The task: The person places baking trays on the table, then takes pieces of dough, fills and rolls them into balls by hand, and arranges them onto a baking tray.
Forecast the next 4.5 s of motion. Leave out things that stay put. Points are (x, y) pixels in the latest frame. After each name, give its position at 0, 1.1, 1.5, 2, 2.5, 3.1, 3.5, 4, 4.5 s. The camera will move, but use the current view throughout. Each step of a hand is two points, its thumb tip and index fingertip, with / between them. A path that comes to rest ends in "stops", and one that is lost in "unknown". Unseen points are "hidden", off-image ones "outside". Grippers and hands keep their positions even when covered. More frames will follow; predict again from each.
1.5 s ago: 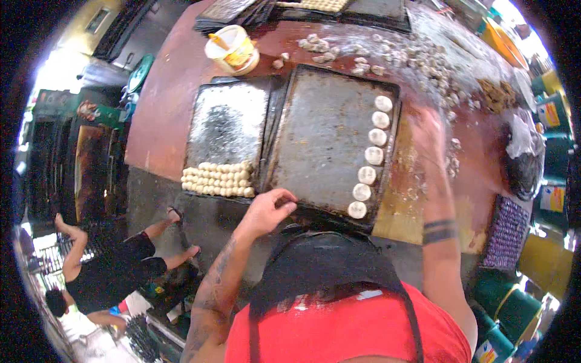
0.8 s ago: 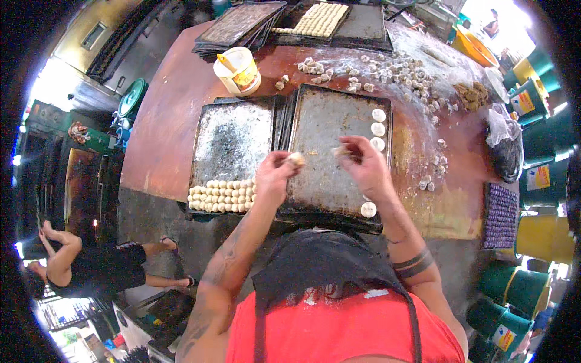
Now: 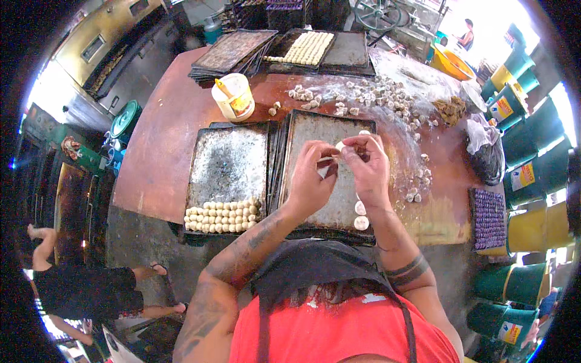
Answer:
pale dough ball: (341, 147) (350, 209) (347, 213) (344, 217) stops
pale dough ball: hidden hidden hidden (264, 193) (331, 168) (348, 154) (354, 174) (348, 200) (344, 200)
floured brown filling piece: hidden hidden hidden (396, 190) (336, 173) hidden hidden hidden hidden
left hand: (330, 158)/(331, 151) (338, 201)/(332, 179) (318, 207)/(317, 198) (265, 195)/(262, 189) (333, 174)/(331, 163) (343, 161)/(338, 149) (356, 181)/(359, 171) (334, 198)/(327, 177) (297, 210)/(298, 208)
right hand: (344, 150)/(344, 140) (354, 208)/(354, 205) (351, 231)/(348, 213) (392, 192)/(394, 184) (339, 179)/(338, 162) (352, 164)/(352, 151) (340, 180)/(345, 168) (350, 196)/(351, 190) (393, 191)/(395, 179)

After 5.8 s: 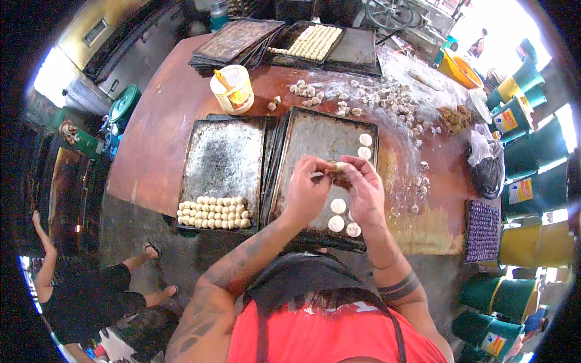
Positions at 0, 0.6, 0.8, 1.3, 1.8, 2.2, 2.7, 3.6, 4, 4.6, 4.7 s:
pale dough ball: (340, 168) (352, 177) (338, 175) (338, 183) (339, 190) stops
pale dough ball: hidden hidden hidden hidden hidden (325, 176) (343, 169) (349, 192) (345, 175) stops
floured brown filling piece: hidden hidden hidden hidden hidden (330, 180) (345, 167) hidden hidden hidden hidden
left hand: (333, 174)/(333, 165) (345, 180)/(351, 176) (336, 181)/(334, 174) (316, 199)/(312, 185) (249, 192)/(248, 187) (317, 176)/(319, 169) (331, 173)/(333, 165) (341, 192)/(345, 188) (334, 198)/(322, 175) (260, 209)/(257, 208) (240, 205)/(236, 203)
right hand: (346, 168)/(342, 162) (334, 187)/(338, 171) (335, 188)/(343, 172) (335, 203)/(339, 182) (401, 203)/(405, 197) (329, 184)/(329, 170) (340, 173)/(338, 167) (330, 199)/(338, 186) (345, 179)/(347, 168) (415, 183)/(417, 173) (413, 189)/(415, 179)

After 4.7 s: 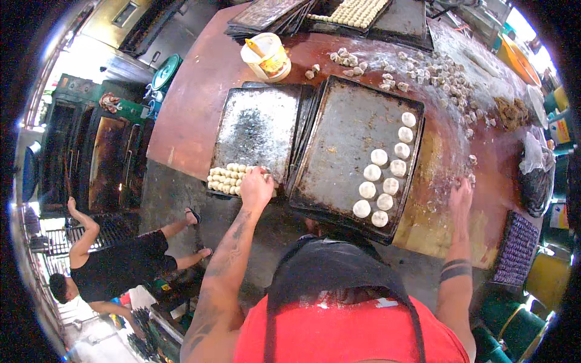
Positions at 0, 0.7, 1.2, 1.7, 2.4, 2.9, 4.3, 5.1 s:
pale dough ball: hidden (324, 153) (343, 143) (365, 167) (383, 139) stops
pale dough ball: hidden hidden hidden hidden hidden hidden (383, 136) (370, 154)
left hand: (269, 175)/(266, 172) (324, 154)/(330, 142) (335, 150)/(336, 135) (365, 168)/(370, 163) (341, 195)/(342, 175) (267, 168)/(262, 165) (374, 146)/(371, 127) (367, 163)/(367, 144)
right hand: (457, 183)/(460, 173) (328, 164)/(327, 144) (344, 150)/(352, 136) (351, 171)/(360, 158) (379, 150)/(386, 131) (454, 196)/(462, 187) (383, 143)/(384, 131) (368, 164)/(374, 152)

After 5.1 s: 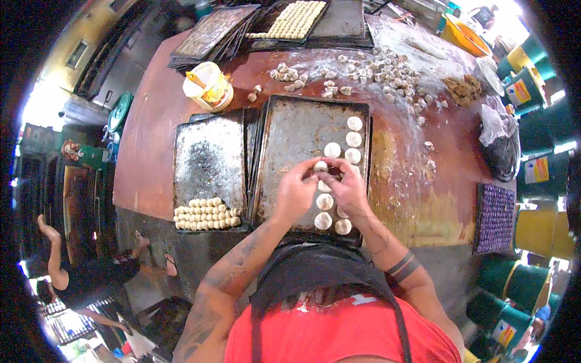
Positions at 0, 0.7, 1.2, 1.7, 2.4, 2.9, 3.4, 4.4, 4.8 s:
pale dough ball: (320, 167) (333, 136) stops
pale dough ball: hidden hidden (264, 171) (302, 169) (298, 161) (309, 160) (334, 116) stops
floured brown filling piece: hidden hidden (360, 160) (312, 172) hidden hidden hidden hidden hidden
handful of floured filling pieces: (288, 76) (288, 76) (288, 76) (288, 76) (288, 76) (288, 76) (288, 76) (271, 76) (372, 91)
left hand: (319, 177)/(316, 157) (250, 211)/(249, 206) (264, 173)/(263, 167) (300, 167)/(300, 152) (308, 165)/(309, 153) (310, 164)/(311, 156) (286, 196)/(281, 183) (227, 195)/(227, 186) (241, 200)/(234, 185)
right hand: (319, 178)/(324, 164) (386, 121)/(389, 113) (361, 164)/(362, 154) (305, 181)/(306, 162) (301, 177)/(299, 152) (310, 174)/(316, 163) (334, 123)/(336, 109) (275, 85)/(271, 76) (370, 101)/(369, 94)

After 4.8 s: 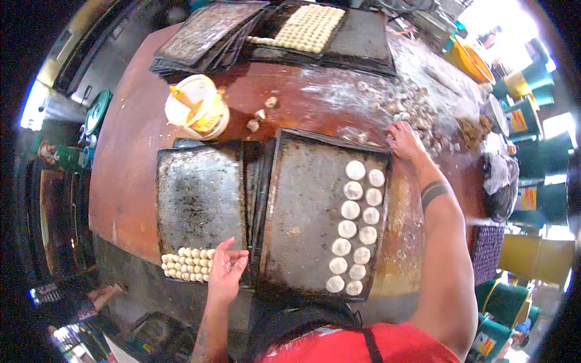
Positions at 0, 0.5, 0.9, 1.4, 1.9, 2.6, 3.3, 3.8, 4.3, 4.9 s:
pale dough ball: hidden hidden hidden (258, 232) (329, 264) (317, 276) (318, 277) (315, 288) stops
pale dough ball: hidden hidden hidden hidden hidden hidden hidden hidden (239, 260) (328, 269)
floured brown filling piece: hidden hidden hidden (387, 238) (340, 254) hidden hidden hidden hidden hidden
floured brown filling piece: hidden hidden hidden hidden hidden hidden hidden hidden (406, 225) (341, 257)
handful of floured filling pieces: (397, 136) (419, 228) stops
left hand: (244, 260)/(233, 240) (309, 280)/(302, 260) (252, 266)/(249, 261) (259, 232)/(257, 222) (324, 256)/(323, 236) (326, 265)/(326, 242) (302, 275)/(293, 246) (297, 293)/(296, 282) (241, 255)/(236, 251) (329, 264)/(329, 244)
right hand: (387, 141)/(385, 131) (423, 183)/(432, 169) (414, 187)/(416, 176) (384, 240)/(387, 225) (331, 264)/(334, 249) (331, 281)/(338, 273) (321, 272)/(324, 259) (359, 260)/(358, 247) (405, 225)/(409, 214) (330, 265)/(338, 245)

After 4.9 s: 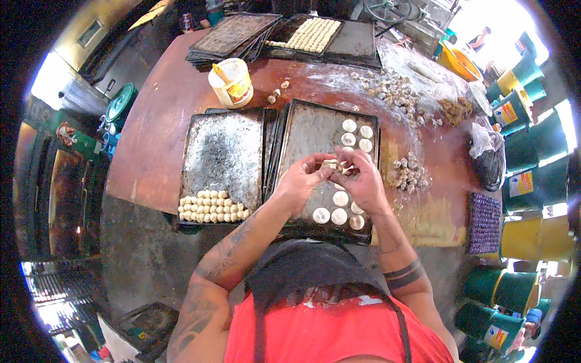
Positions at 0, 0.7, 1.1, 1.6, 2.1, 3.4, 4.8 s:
pale dough ball: (330, 165) (316, 156) (337, 174) (323, 196) stops
pale dough ball: hidden hidden hidden hidden hidden (337, 155) (321, 181)
left hand: (331, 168)/(331, 158) (317, 155)/(316, 148) (334, 174)/(337, 167) (302, 194)/(293, 170) (244, 214)/(242, 210) (331, 159)/(331, 151) (260, 207)/(258, 207)
right hand: (333, 176)/(337, 157) (323, 169)/(325, 150) (317, 184)/(324, 165) (328, 200)/(326, 191) (398, 182)/(399, 174) (342, 167)/(346, 152) (385, 160)/(384, 150)

